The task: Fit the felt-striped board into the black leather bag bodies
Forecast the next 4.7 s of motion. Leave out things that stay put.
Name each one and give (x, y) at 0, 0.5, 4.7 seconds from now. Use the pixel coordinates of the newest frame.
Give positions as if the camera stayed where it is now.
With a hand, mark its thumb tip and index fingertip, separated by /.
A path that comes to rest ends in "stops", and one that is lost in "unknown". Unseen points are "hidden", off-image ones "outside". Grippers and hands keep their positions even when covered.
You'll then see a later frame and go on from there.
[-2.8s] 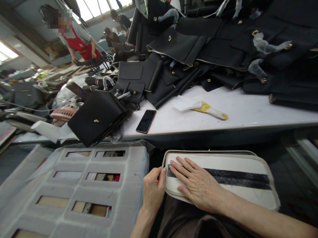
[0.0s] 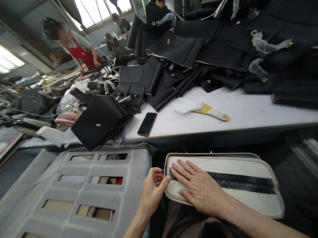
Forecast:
white board with dark felt stripe: (222, 182) (222, 181) (213, 173)
left hand: (169, 177)/(164, 174) (167, 174)/(169, 177) (258, 194)/(277, 193)

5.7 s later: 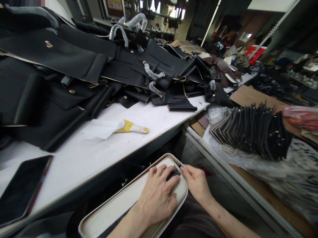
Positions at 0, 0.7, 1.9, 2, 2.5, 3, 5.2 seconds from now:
white board with dark felt stripe: (137, 204) (136, 206) (145, 204) (144, 204) (144, 204) (144, 205) hidden
left hand: (174, 194)/(181, 183) (175, 198)/(180, 180) (169, 159)/(174, 160) stops
right hand: (181, 168)/(178, 174) (183, 175)/(180, 166) (182, 173)/(179, 165) (182, 173)/(179, 165) (181, 174)/(179, 166) (181, 176)/(178, 168) (180, 173)/(180, 169)

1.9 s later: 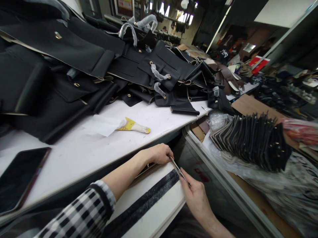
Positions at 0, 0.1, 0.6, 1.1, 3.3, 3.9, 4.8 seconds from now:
white board with dark felt stripe: (142, 206) (142, 205) (142, 206) (141, 206) hidden (155, 189) (136, 212)
left hand: (169, 161)/(174, 163) (169, 161)/(174, 163) (169, 162)/(174, 163) (168, 161)/(174, 162) (169, 162)/(173, 164) (167, 162)/(174, 162) (138, 172)/(143, 172)
right hand: (182, 177)/(179, 168) (181, 177)/(179, 168) (181, 178)/(179, 169) (181, 180)/(178, 171) (179, 177)/(179, 172) (175, 176)/(177, 172) (174, 176)/(169, 167)

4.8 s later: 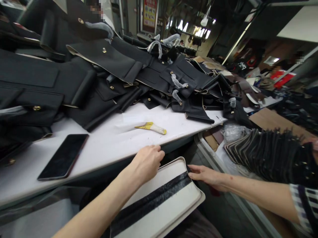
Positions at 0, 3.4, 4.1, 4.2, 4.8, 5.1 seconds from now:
white board with dark felt stripe: (154, 200) (160, 191) (161, 198) stops
black leather bag body: (124, 188) (143, 170) (139, 174) (137, 175) (136, 179) (135, 179)
left hand: (159, 164)/(162, 166) (170, 174)/(175, 164) (136, 187)/(132, 184) (136, 187)/(133, 184) (136, 189)/(133, 183) (136, 191)/(133, 183)
right hand: (189, 175)/(183, 168) (149, 155)/(154, 162) (141, 166)/(145, 176) (141, 167)/(146, 176) (139, 177)/(141, 182) (138, 180)/(138, 185)

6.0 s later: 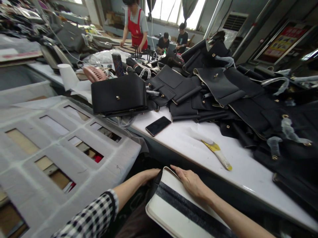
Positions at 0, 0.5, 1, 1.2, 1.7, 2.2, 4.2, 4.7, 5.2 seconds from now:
white board with dark felt stripe: (189, 211) (187, 208) (197, 214) (202, 216) (200, 213) (199, 210) (192, 209) (197, 212) (198, 214)
black leather bag body: (155, 185) (155, 184) (156, 183) (185, 176) (199, 183) (196, 181) (196, 189) (200, 192) (203, 193)
right hand: (176, 169)/(170, 167) (173, 168)/(165, 171) (175, 174)/(168, 168) (188, 183)/(180, 173) (227, 207)/(214, 194) (216, 199)/(206, 192) outside/(209, 231) unknown

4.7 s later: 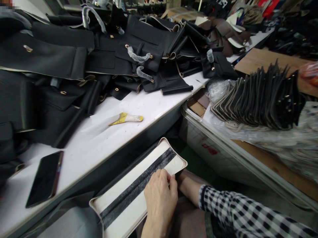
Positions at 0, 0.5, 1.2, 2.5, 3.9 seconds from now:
black leather bag body: (129, 171) (132, 167) (131, 169) (146, 213) (138, 215)
left hand: (169, 177)/(170, 183) (170, 177)/(169, 180) (167, 189)/(166, 180) (140, 213)/(141, 220) outside

